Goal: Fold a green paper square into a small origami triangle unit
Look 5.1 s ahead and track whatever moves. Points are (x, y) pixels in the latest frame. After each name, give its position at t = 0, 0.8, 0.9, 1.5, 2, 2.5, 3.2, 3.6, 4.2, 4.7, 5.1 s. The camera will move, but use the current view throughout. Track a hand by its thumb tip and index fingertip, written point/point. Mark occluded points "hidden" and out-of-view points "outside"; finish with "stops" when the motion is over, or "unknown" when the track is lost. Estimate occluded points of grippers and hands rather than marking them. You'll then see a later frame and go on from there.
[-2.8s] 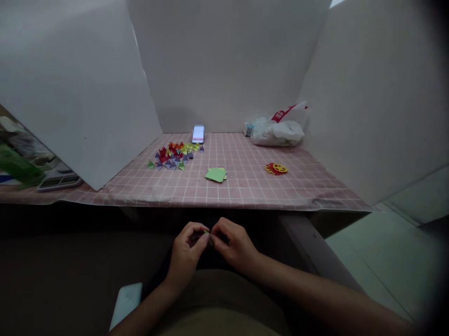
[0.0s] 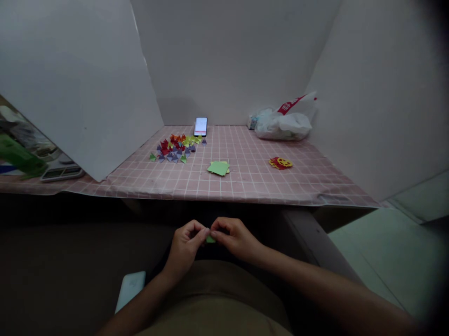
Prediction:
small folded green paper: (210, 238) (210, 234) (211, 227) (217, 243) (208, 225) (205, 222) (208, 228) stops
left hand: (209, 229)/(207, 238) (211, 228)/(210, 234) (212, 229)/(212, 235) (218, 239)/(214, 245) (208, 227)/(207, 229) (205, 226)/(203, 225) (203, 229)/(209, 230) (204, 230)/(209, 232) (204, 231)/(210, 233) stops
right hand: (213, 234)/(213, 239) (211, 230)/(216, 240) (213, 229)/(217, 239) (211, 231)/(217, 240) (215, 222)/(218, 227) (215, 224)/(213, 227) (211, 228)/(213, 230) (212, 227)/(213, 227) (212, 228)/(212, 227) (213, 230)/(216, 232) (213, 228)/(212, 233)

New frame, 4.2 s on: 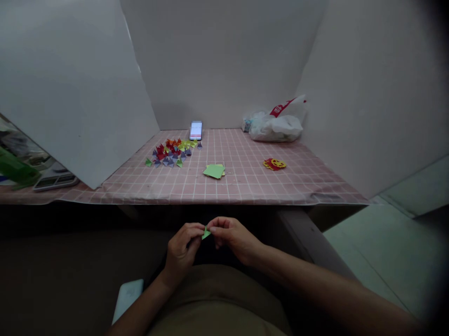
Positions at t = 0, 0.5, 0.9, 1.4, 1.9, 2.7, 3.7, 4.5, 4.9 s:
right hand: (208, 231)/(209, 231) (209, 233)/(212, 235) (209, 232)/(209, 236) (207, 236)/(208, 239) (206, 237)/(209, 237) (205, 233)/(209, 236) (208, 233)/(209, 238) (214, 223)/(216, 227) (213, 231)/(217, 234)

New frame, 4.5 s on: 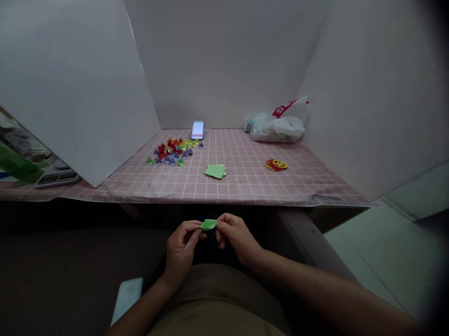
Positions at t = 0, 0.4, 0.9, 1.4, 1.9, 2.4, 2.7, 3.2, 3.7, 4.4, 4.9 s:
small folded green paper: (208, 225) (208, 230) (207, 239) (209, 247) (208, 248) (211, 242) (207, 238) (207, 237) (208, 239) (209, 245) (209, 248)
left hand: (199, 231)/(202, 230) (202, 231)/(203, 229) (203, 231)/(203, 232) (207, 236)/(206, 236) (207, 236)/(206, 238) (208, 236)/(209, 238) (202, 230)/(202, 232) (201, 233)/(202, 234) (202, 230)/(202, 232) (205, 232)/(204, 234) (206, 234)/(206, 239)
right hand: (215, 222)/(217, 226) (213, 230)/(217, 233) (208, 235)/(215, 243) (206, 239)/(210, 240) (206, 240)/(210, 239) (214, 239)/(216, 240) (210, 228)/(215, 234) (208, 238)/(213, 237) (209, 229)/(213, 235) (206, 241)/(210, 239) (208, 241)/(211, 243)

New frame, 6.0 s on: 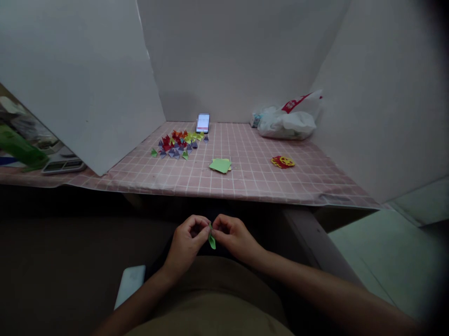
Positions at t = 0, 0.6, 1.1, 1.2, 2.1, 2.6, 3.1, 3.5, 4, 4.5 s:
small folded green paper: (212, 238) (211, 240) (206, 227) (204, 224) (212, 221) (213, 221) (212, 223) (211, 224) (210, 231) (209, 232)
left hand: (210, 226)/(209, 229) (209, 226)/(210, 231) (200, 220)/(201, 223) (198, 219)/(197, 221) (207, 220)/(204, 225) (213, 224)/(204, 221) (216, 229)/(214, 222) (217, 231)/(213, 224) (212, 224)/(212, 225) (210, 223)/(212, 227)
right hand: (211, 232)/(216, 235) (212, 234)/(215, 236) (210, 225)/(215, 225) (207, 230)/(213, 223) (213, 224)/(213, 221) (214, 224)/(215, 220) (214, 225)/(215, 222) (213, 227)/(214, 224) (211, 230)/(213, 225) (212, 224)/(213, 228)

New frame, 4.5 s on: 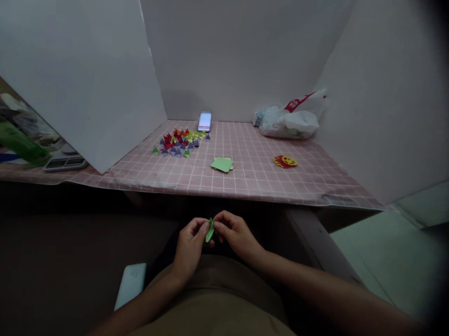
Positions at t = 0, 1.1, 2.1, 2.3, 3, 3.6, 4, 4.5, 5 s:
small folded green paper: (210, 231) (210, 233) (211, 236) (210, 236) (211, 237) (210, 239) (209, 241) (211, 239) (211, 234)

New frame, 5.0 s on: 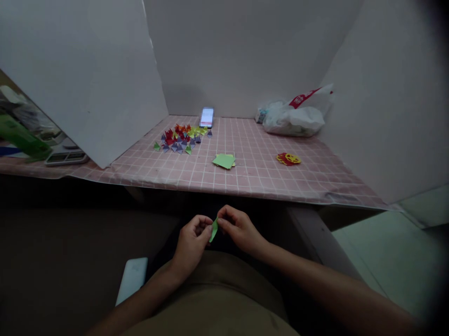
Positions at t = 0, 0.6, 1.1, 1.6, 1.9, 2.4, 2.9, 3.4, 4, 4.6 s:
small folded green paper: (213, 231) (213, 228) (213, 229) (213, 230) (213, 229) (213, 230) (214, 231) (213, 226) (210, 225) (213, 217)
left hand: (215, 226)/(213, 226) (211, 222)/(210, 219) (214, 224)/(213, 225) (214, 223)/(212, 224) (213, 223)/(213, 223) (214, 223)/(212, 224) (215, 224)/(213, 226) (215, 224)/(211, 221) (209, 221)/(207, 214) (210, 221)/(207, 213)

